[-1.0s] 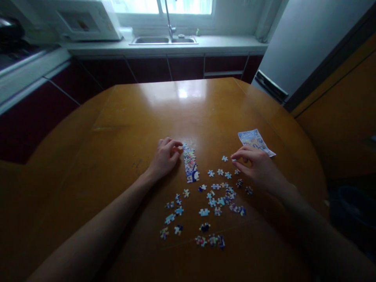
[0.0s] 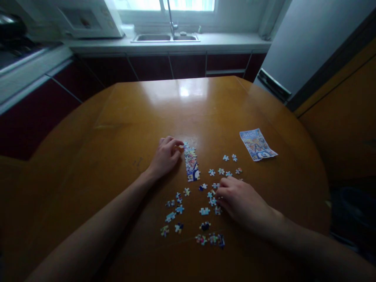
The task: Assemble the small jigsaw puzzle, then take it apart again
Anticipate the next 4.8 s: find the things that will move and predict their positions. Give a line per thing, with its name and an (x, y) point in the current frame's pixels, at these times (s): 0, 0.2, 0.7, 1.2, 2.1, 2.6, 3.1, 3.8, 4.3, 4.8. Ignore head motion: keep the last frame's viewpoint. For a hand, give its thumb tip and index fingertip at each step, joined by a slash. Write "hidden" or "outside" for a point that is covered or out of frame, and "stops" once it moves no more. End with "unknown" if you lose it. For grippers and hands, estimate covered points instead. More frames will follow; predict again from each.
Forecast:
pale blue patterned puzzle piece: (213, 201) (212, 202) (208, 198) (197, 143) (190, 145) (189, 145) (220, 140) (242, 161) hidden hidden
left hand: (178, 150)/(183, 147) (178, 150)/(183, 147) (179, 150)/(184, 147) (183, 153)/(190, 152) (182, 153)/(191, 153) (182, 154)/(191, 152) (180, 155)/(190, 149) (180, 152)/(188, 144) stops
right hand: (221, 198)/(223, 205) (219, 199)/(220, 204) (215, 200)/(214, 203) (197, 142)/(195, 143) (191, 145)/(189, 147) (191, 145)/(189, 146) (220, 139)/(220, 139) (241, 159)/(240, 160) (235, 171)/(232, 173) (233, 175)/(233, 176)

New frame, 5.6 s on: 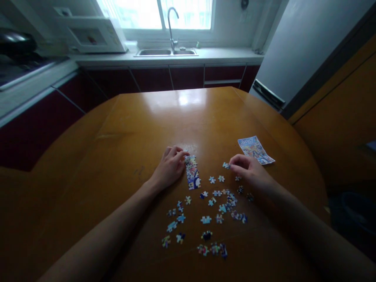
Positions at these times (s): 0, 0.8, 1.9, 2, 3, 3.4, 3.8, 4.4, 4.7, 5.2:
blue patterned puzzle piece: (231, 166) (203, 151) (192, 153) (192, 153) (191, 148) (195, 146) (223, 148) (251, 186) stops
right hand: (229, 167)/(230, 168) (203, 151)/(205, 150) (193, 154)/(192, 155) (192, 154)/(192, 156) (192, 147)/(192, 146) (196, 145)/(194, 144) (223, 148)/(223, 146) (252, 184)/(250, 184) (246, 176)/(243, 177) (212, 190)/(207, 192)

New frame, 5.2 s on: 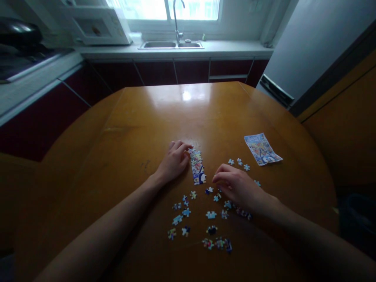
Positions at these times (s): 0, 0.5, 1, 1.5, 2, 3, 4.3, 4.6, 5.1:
left hand: (186, 154)/(193, 149) (187, 154)/(194, 151) (187, 154)/(194, 151) (187, 154)/(193, 151) (187, 154)/(194, 151) (187, 153)/(193, 151) (192, 154)/(192, 148) (193, 156)/(193, 148) (195, 163)/(197, 149)
right hand: (218, 185)/(212, 188) (215, 209)/(216, 216) (215, 211)/(215, 217) (213, 211)/(215, 217) (211, 206)/(209, 211) (235, 160)/(231, 159) (224, 170)/(219, 173) (230, 163)/(223, 164) (218, 180)/(217, 178)

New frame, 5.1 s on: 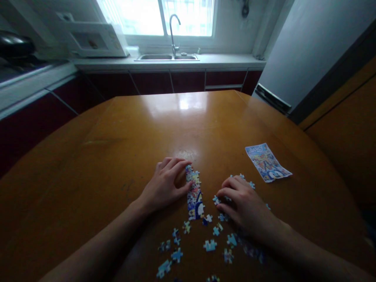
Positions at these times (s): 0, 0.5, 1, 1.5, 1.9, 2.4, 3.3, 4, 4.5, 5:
pale multicolored puzzle piece: (216, 200) (218, 195) (202, 164) (216, 168) (206, 166) (194, 169) (194, 172) stops
left hand: (191, 182)/(192, 165) (182, 170)/(188, 167) (182, 174)/(191, 175) (182, 172)/(189, 174) (185, 175)/(195, 176) (186, 178)/(199, 178) (178, 176)/(194, 171) (185, 176)/(196, 171) (177, 172)/(189, 161) (182, 172)/(189, 162)
right hand: (219, 204)/(218, 202) (224, 197)/(222, 201) (201, 164)/(199, 162) (218, 168)/(217, 165) (210, 165)/(206, 165) (196, 167)/(191, 169) (208, 163)/(201, 164) (230, 184)/(221, 185) (206, 217)/(198, 220) (170, 268)/(172, 268)

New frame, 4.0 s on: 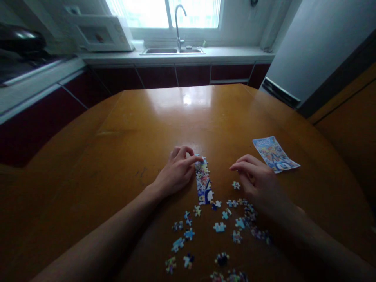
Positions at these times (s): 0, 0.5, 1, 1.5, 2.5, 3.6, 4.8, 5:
sky blue edge puzzle piece: (178, 244) (178, 244) (178, 247) (189, 224) (202, 155) (203, 155) (201, 152) (201, 152)
partly assembled jigsaw strip: (203, 181) (203, 181) (203, 181) (203, 181) (203, 181) (203, 181) (202, 173) (201, 172)
left hand: (193, 164)/(204, 161) (186, 161)/(197, 151) (190, 161)/(197, 152) (189, 160)/(196, 154) (193, 161)/(201, 155) (192, 163)/(201, 156) (190, 158)/(197, 151) (191, 158)/(197, 151)
right hand: (238, 171)/(230, 172) (216, 200)/(208, 203) (183, 243)/(185, 243) (189, 228)/(188, 228) (208, 154)/(203, 155) (214, 153)/(205, 155) (209, 196)/(199, 188) (209, 190)/(203, 184)

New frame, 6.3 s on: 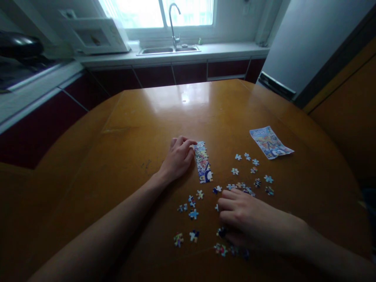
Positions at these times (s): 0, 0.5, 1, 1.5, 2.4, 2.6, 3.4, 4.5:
dark navy and white puzzle piece: (222, 232) (215, 176) stops
left hand: (192, 148)/(197, 146) (203, 169)/(209, 174) (204, 177)/(211, 181) (203, 177)/(213, 181) (203, 178)/(213, 182) (203, 178)/(213, 181) (203, 174)/(214, 177) (201, 162)/(206, 168)
right hand: (227, 235)/(229, 234) (220, 178)/(222, 177) (219, 179)/(220, 179) (222, 178)/(222, 178) (222, 180)/(219, 182) (221, 182)/(221, 185) (223, 173)/(219, 176) (262, 134)/(257, 131)

